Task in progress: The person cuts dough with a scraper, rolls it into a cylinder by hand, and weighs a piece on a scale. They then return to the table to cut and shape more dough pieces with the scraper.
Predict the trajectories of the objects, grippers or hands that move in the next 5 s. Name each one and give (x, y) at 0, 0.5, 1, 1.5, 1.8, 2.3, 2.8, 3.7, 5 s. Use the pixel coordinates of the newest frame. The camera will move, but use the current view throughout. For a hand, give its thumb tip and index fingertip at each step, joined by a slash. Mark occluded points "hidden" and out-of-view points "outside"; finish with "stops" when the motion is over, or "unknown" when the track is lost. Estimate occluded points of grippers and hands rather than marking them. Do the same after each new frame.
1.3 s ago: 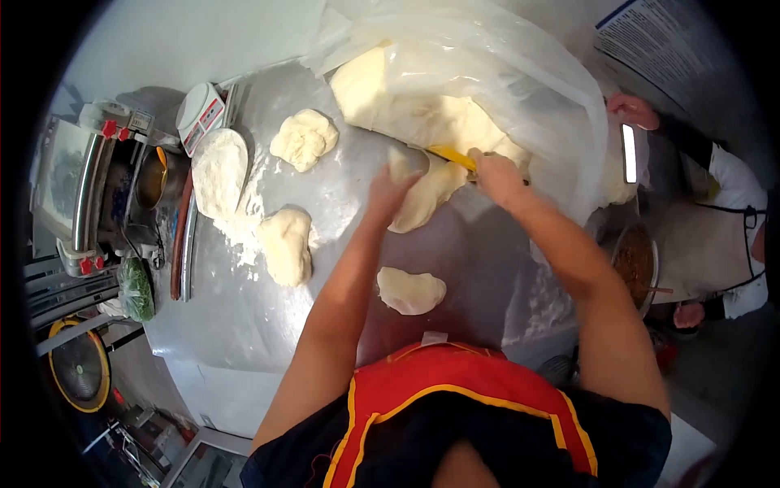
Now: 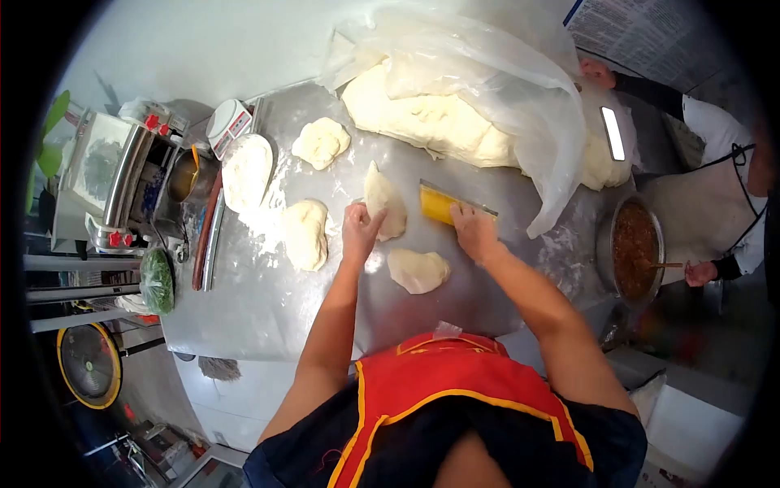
yellow dough scraper: (448, 205) (434, 149) (517, 194) (588, 303) (584, 360) outside outside outside outside
cut piece of dough: (385, 205) (387, 204) (416, 213) (471, 244) (522, 360) (552, 450) outside outside outside
left hand: (384, 214)/(367, 217) (392, 174)/(380, 174) (425, 231)/(407, 189) (452, 221)/(487, 222) (521, 334)/(551, 349) (573, 444)/(564, 454) outside outside outside
right hand: (462, 220)/(457, 208) (458, 159)/(453, 150) (507, 223)/(517, 204) (600, 309)/(595, 297) (585, 370)/(588, 357) outside outside outside outside

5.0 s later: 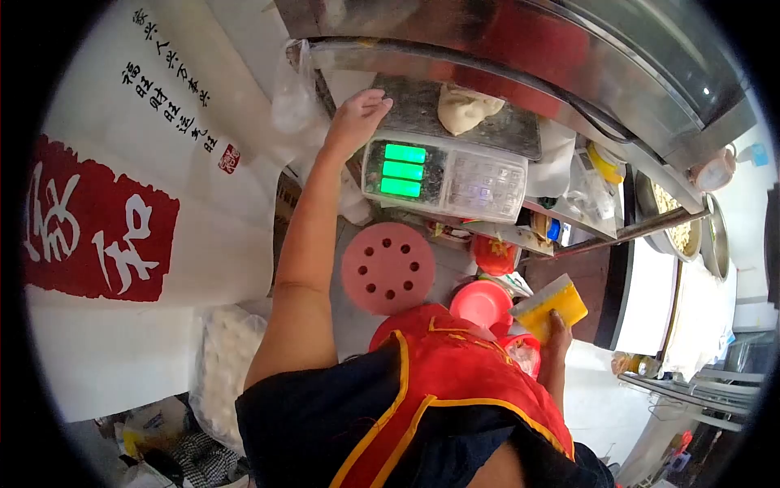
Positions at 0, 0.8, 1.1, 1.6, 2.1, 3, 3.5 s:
yellow dough scraper: (550, 309) (550, 333) (551, 382) (525, 476) outside outside outside
cut piece of dough: (466, 110) (449, 100) (444, 97) (545, 348) outside outside outside
left hand: (387, 104)/(381, 95) (501, 126)/(493, 112) (505, 113)/(497, 98) (598, 372)/(597, 362) outside outside outside
right hand: (557, 313)/(558, 306) (550, 341)/(551, 337) (550, 386)/(555, 382) (523, 478)/(527, 476) outside outside outside

